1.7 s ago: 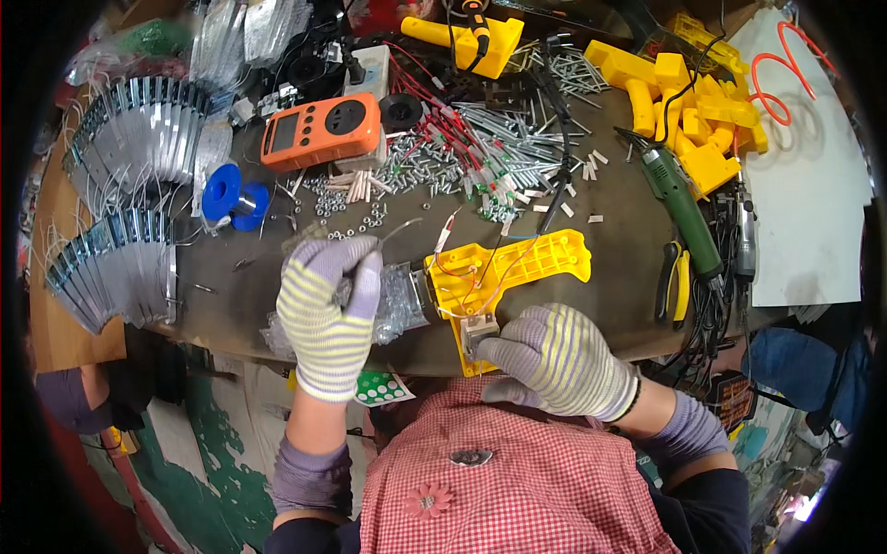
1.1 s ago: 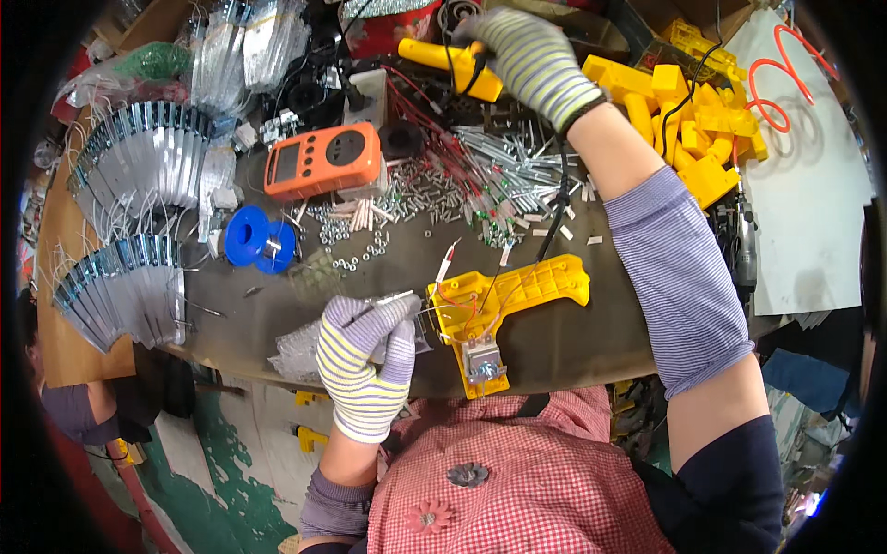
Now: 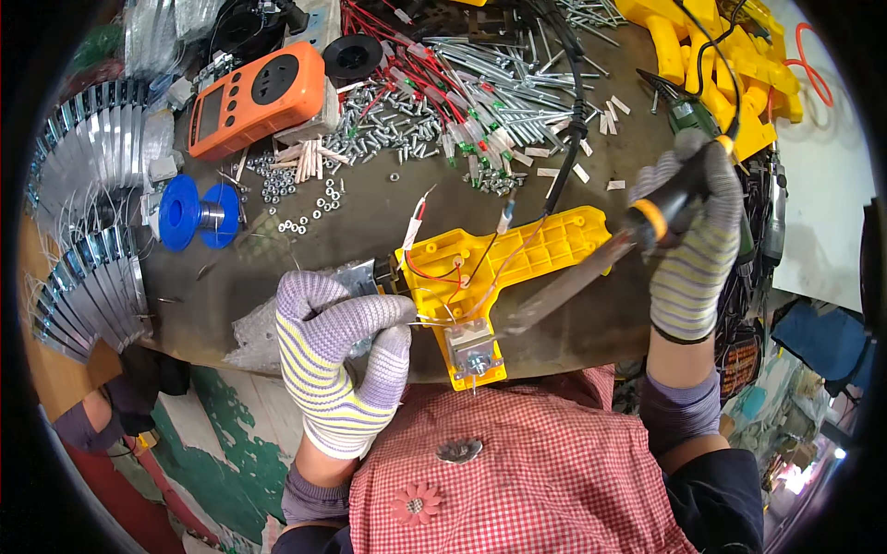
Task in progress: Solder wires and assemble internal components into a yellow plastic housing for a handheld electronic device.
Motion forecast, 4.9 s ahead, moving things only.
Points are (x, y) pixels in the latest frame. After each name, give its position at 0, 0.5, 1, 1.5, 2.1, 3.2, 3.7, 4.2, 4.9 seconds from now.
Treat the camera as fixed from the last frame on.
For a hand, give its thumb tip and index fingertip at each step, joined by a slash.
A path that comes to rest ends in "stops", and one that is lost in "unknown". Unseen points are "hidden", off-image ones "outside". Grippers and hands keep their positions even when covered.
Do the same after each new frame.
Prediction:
black and orange soldering iron: (643, 224) (593, 223) (587, 223) (592, 225) (595, 226) (641, 231) (628, 251) stops
solder wire: (420, 323) (425, 323) (365, 232) stops
red wire with white sleeve: (414, 226) (414, 226) (414, 226) (446, 268) (443, 301) (446, 315) (449, 319) hidden hidden
left hand: (402, 330)/(399, 309) (408, 326)/(406, 305) (319, 259)/(285, 216) (405, 260)/(423, 251) (417, 299)/(416, 295) (423, 317)/(427, 312) (427, 324)/(425, 323) (430, 327)/(426, 329) (430, 334)/(423, 335)
right hand: (718, 142)/(683, 139) (677, 140)/(644, 145) (671, 142)/(639, 145) (676, 150)/(639, 146) (682, 151)/(647, 145) (722, 178)/(690, 164) (714, 193)/(679, 186) (714, 195)/(683, 179) (713, 197)/(685, 179)

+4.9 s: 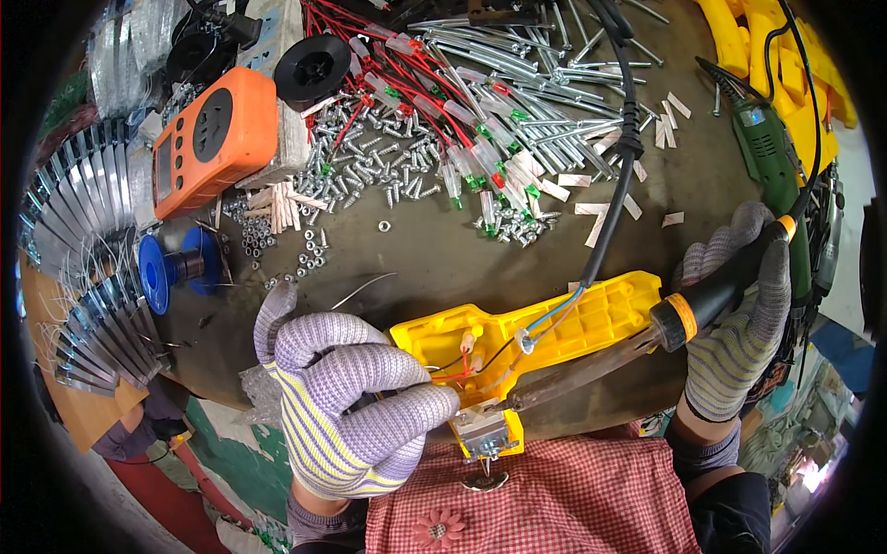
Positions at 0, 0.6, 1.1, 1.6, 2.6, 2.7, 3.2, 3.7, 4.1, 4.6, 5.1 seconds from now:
black and orange soldering iron: (674, 321) (676, 320) (672, 314) (655, 301) (650, 294) (648, 294) (644, 293) (644, 292) (643, 292) (662, 288) (653, 294)
solder wire: (358, 289) (358, 289) (358, 289) (358, 289) (456, 382) (455, 381) (341, 290) stops
left hand: (437, 409)/(428, 412) (440, 410)/(442, 416) (433, 406)/(426, 406) (338, 376)/(312, 338) (430, 407)/(442, 393) (432, 407)/(439, 391) (326, 303)/(304, 253) (444, 345)/(489, 311) (441, 379)/(447, 282) (444, 386)/(473, 311) (442, 378)/(474, 307)
right hand: (781, 241)/(749, 207) (779, 245)/(753, 205) (781, 229)/(743, 202) (766, 227)/(724, 204) (761, 214)/(714, 199) (761, 217)/(711, 198) (753, 215)/(709, 206) (757, 215)/(710, 206) (757, 221)/(709, 208) (773, 221)/(726, 208) (769, 229)/(722, 212)

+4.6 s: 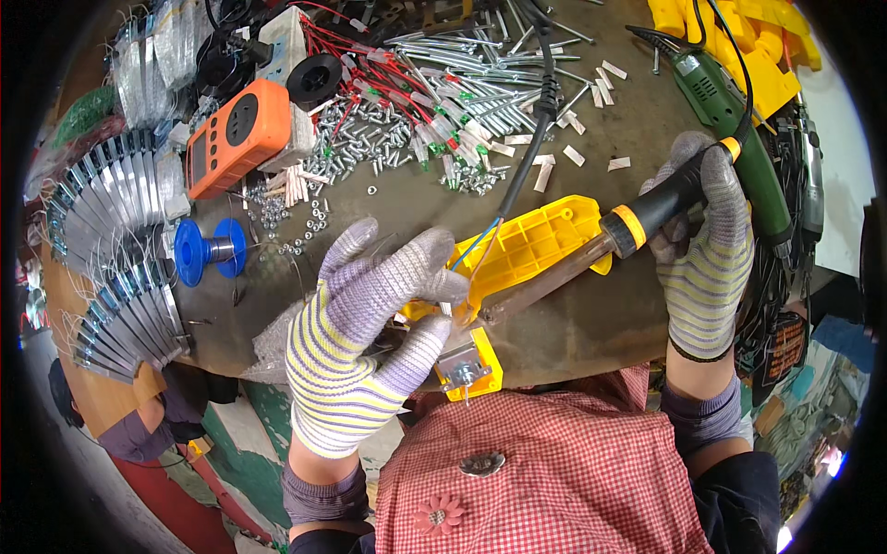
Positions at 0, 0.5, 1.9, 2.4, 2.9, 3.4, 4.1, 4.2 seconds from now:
black and orange soldering iron: (624, 231) (610, 234) (637, 238) (643, 229) outside outside hidden hidden
metal thermostat switch: (463, 366) (463, 366) (463, 366) (463, 366) (463, 366) (463, 366) (463, 339) (470, 337)
left hand: (425, 325)/(435, 238) (424, 320)/(435, 234) (438, 329)/(442, 253) (433, 323)/(438, 250) (440, 314)/(448, 252) (451, 311)/(466, 238) (464, 381)/(476, 366) (468, 383)/(481, 364)
right hand: (717, 148)/(675, 151) (711, 153)/(668, 152) (737, 154)/(692, 146) (734, 161)/(699, 147) (752, 26)/outside outside (471, 324)/(456, 305) (468, 316)/(459, 303)

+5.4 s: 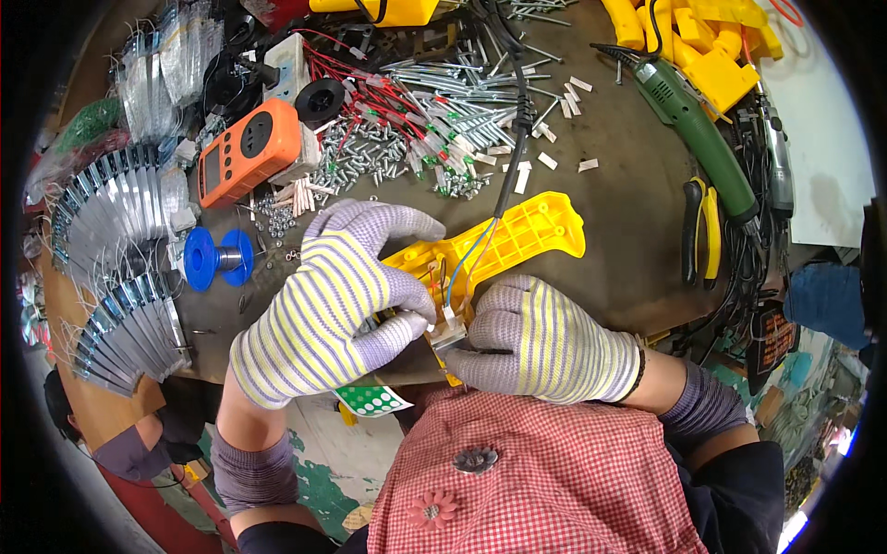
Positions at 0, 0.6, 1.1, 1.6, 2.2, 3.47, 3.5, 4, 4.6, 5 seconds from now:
yellow plastic housing with bubble-wrapped blade: (439, 273) (459, 279) (435, 273) stops
black power cord with plug: (511, 48) (511, 48) (511, 48) (511, 48) outside (376, 90) (375, 88) (348, 95) (366, 92) (394, 96)
metal thermostat switch: (448, 337) (444, 337) (445, 336) (452, 350) (466, 338) (461, 338) (458, 339) (452, 335) (442, 338) (461, 337)
red wire with white sleeve: (423, 325) (426, 326) (428, 325) (418, 305) stops
left hand: (411, 327)/(414, 313) (390, 319)/(407, 307) (409, 329)/(406, 318) (442, 371)/(443, 358) (479, 354)/(480, 339) (443, 389)/(447, 360) (442, 386)/(448, 360) (430, 355)/(411, 357) (410, 368)/(419, 352) (427, 374)/(439, 344)
right hand: (477, 373)/(460, 360) (473, 375)/(456, 366) (476, 373)/(456, 361) (498, 25)/(502, 3) outside (226, 162)/(206, 152) (228, 161)/(209, 151) (223, 178)/(221, 167) (227, 164)/(225, 155) (245, 157)/(229, 146)

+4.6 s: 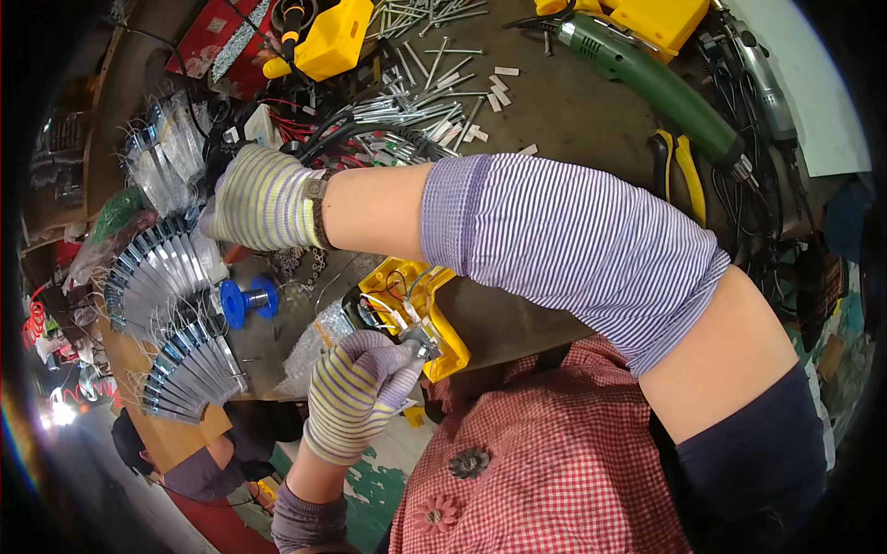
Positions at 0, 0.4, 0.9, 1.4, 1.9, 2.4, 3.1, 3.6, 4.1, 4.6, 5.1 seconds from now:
black power cord with plug: (333, 136) (354, 134) (360, 120) (353, 126) (357, 125) (361, 126) (293, 160) (293, 160) (293, 160) (293, 160) (260, 187)
metal thermostat switch: (421, 341) (415, 344) (417, 345) (409, 348) (403, 351) (397, 360) (388, 376) stops
left hand: (410, 368)/(409, 354) (416, 373)/(422, 346) (429, 372)/(424, 344) (438, 357)/(429, 336) (435, 353)/(429, 336) (442, 354)/(440, 332) (421, 410)/(417, 393) (412, 414)/(400, 408) (402, 418)/(392, 415) (394, 342)/(377, 293) (400, 335)/(389, 292)
right hand: (235, 227)/(233, 219) (247, 219)/(234, 212) (257, 209)/(244, 201) (250, 213)/(232, 202) (258, 210)/(234, 199) (261, 203)/(243, 195) (407, 416)/(399, 404) (400, 427)/(400, 416) (400, 433)/(383, 423) (491, 333)/(485, 323) (269, 175)/(251, 168)

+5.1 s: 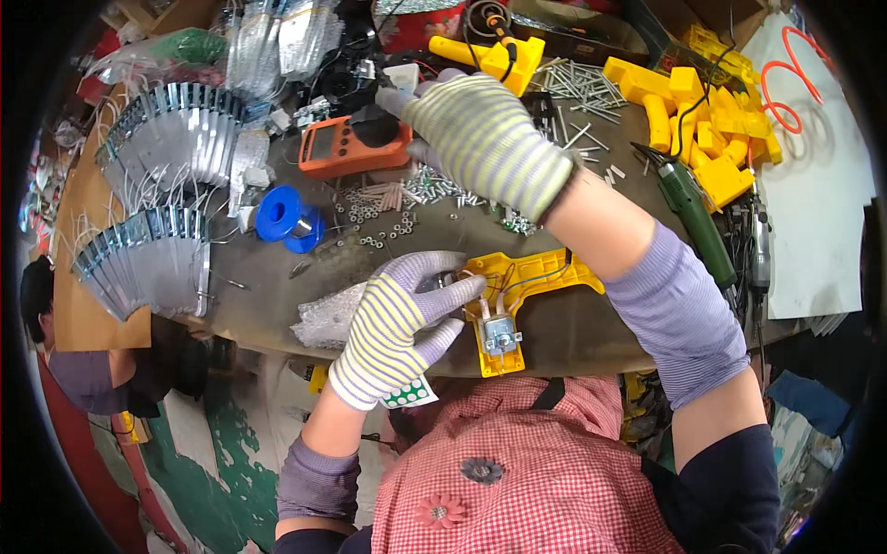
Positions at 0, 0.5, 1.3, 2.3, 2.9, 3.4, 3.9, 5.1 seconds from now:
yellow plastic housing with bubble-wrapped blade: (492, 281) (485, 297) (512, 303) (492, 311) (489, 312) (481, 316) (467, 307) (467, 307)
black power cord with plug: (392, 127) (628, 44) (618, 208) (612, 206) stops
metal thermostat switch: (499, 334) (499, 334) (499, 334) (499, 334) (499, 334) (499, 334) (499, 334) (474, 366)
left hand: (453, 325)/(474, 281) (436, 341)/(469, 293) (505, 364)/(525, 336) (483, 354)/(493, 308) (485, 348)/(493, 309) (483, 330)/(483, 297) (447, 392)/(417, 376) (448, 391)/(446, 387)
right hand: (419, 125)/(403, 107) (639, 62)/(620, 37) (614, 326)/(613, 308) (602, 305)/(584, 294) (566, 303)/(564, 275) (511, 308)/(522, 292) (513, 370)/(488, 329) (494, 386)/(471, 360)

